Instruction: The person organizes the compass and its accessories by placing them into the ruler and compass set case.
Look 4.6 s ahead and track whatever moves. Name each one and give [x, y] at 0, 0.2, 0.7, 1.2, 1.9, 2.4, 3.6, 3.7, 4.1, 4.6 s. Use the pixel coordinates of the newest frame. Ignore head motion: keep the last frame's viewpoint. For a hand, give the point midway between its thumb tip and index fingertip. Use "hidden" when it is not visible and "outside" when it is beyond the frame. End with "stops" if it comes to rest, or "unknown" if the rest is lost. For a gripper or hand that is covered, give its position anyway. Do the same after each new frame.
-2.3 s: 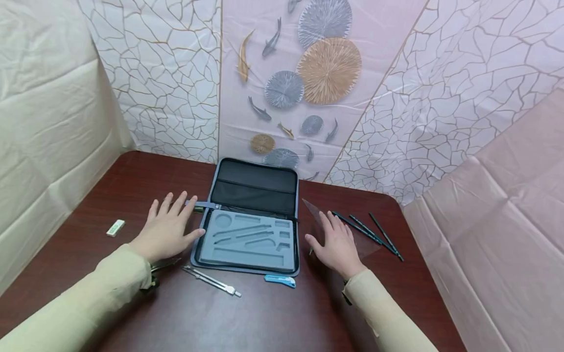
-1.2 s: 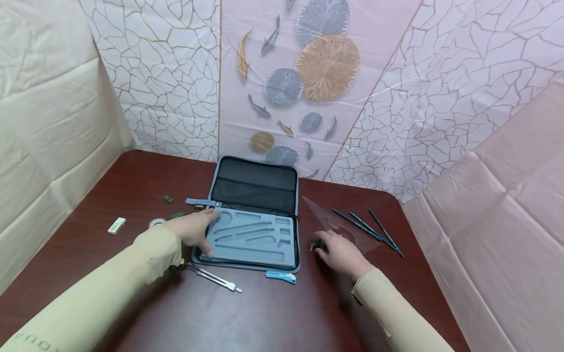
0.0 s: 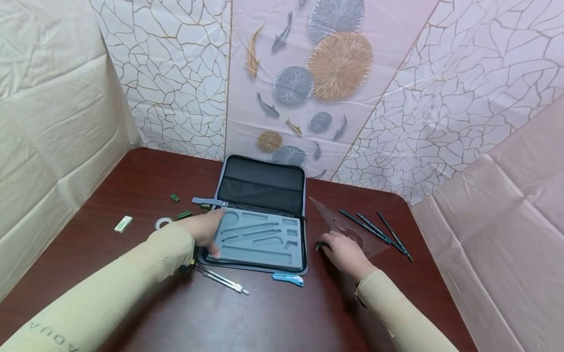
small green compass attachment: [319, 245] [319, 245] [307, 241] [291, 242] stops
right hand: [325, 245] [324, 244] [313, 241] [300, 242] [295, 243] [297, 242] [298, 246] [297, 247] [297, 253] [295, 263]

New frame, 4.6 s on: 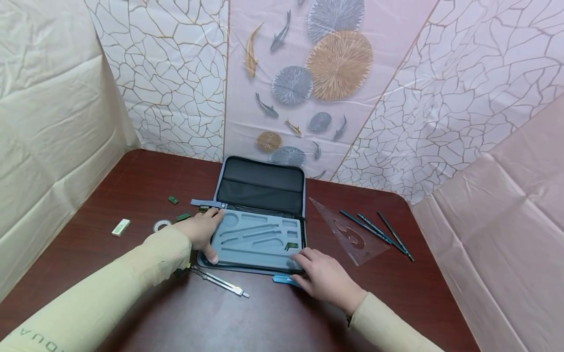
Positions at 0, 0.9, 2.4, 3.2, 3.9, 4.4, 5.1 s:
blue utility knife: [285, 280] [289, 281] [286, 283] [283, 288] [278, 262] [270, 243] [265, 244]
right hand: [295, 265] [297, 282] [295, 284] [293, 286] [288, 261] [281, 243] [276, 241]

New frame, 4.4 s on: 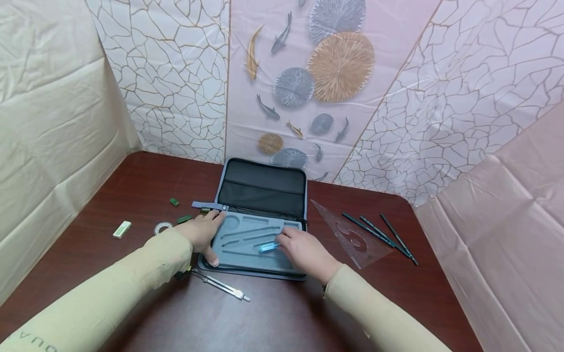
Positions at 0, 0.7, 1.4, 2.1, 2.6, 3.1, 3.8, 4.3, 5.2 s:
right hand: [283, 245] [277, 243] [278, 244] [282, 243] [341, 227] [370, 228] [374, 230] stops

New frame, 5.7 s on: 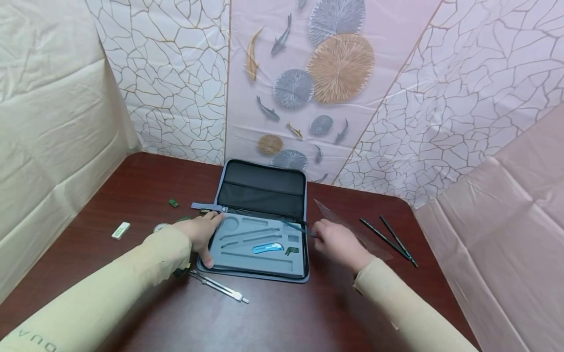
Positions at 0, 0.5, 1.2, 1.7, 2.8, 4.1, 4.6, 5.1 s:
dark green pencil: [305, 232] [260, 255] [252, 262] stops
dark green pencil: [387, 241] [387, 241] [387, 241] [387, 241] [387, 241] [387, 241] [387, 241] [372, 227]
right hand: [322, 237] [280, 256] [270, 261] [269, 262] [266, 263] [359, 230] [387, 235] [389, 239]

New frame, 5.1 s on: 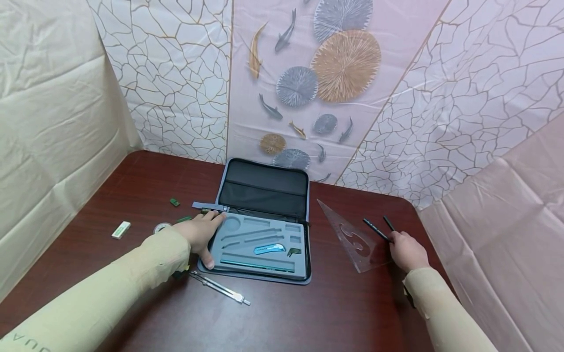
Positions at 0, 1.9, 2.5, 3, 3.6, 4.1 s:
dark green pencil: [383, 236] [328, 228] [289, 245] [264, 258] [252, 266] [253, 262]
right hand: [393, 241] [340, 233] [302, 249] [278, 259] [270, 265] [270, 263]

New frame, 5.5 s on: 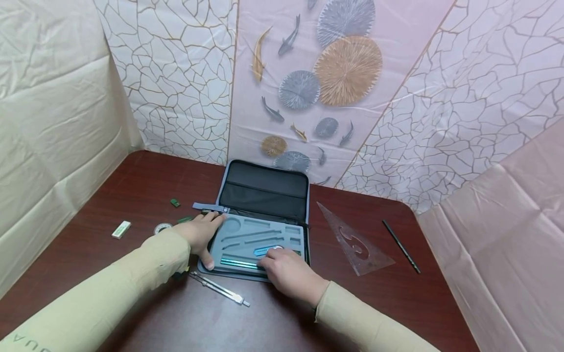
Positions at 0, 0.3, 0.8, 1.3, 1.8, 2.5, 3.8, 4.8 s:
dark green pencil: [401, 246] [401, 246] [401, 246] [401, 246] [399, 242] [401, 245] [358, 225] [284, 247]
right hand: [266, 264] [275, 256] [329, 232] [378, 234] [404, 244] [410, 252] [369, 237] [303, 254]

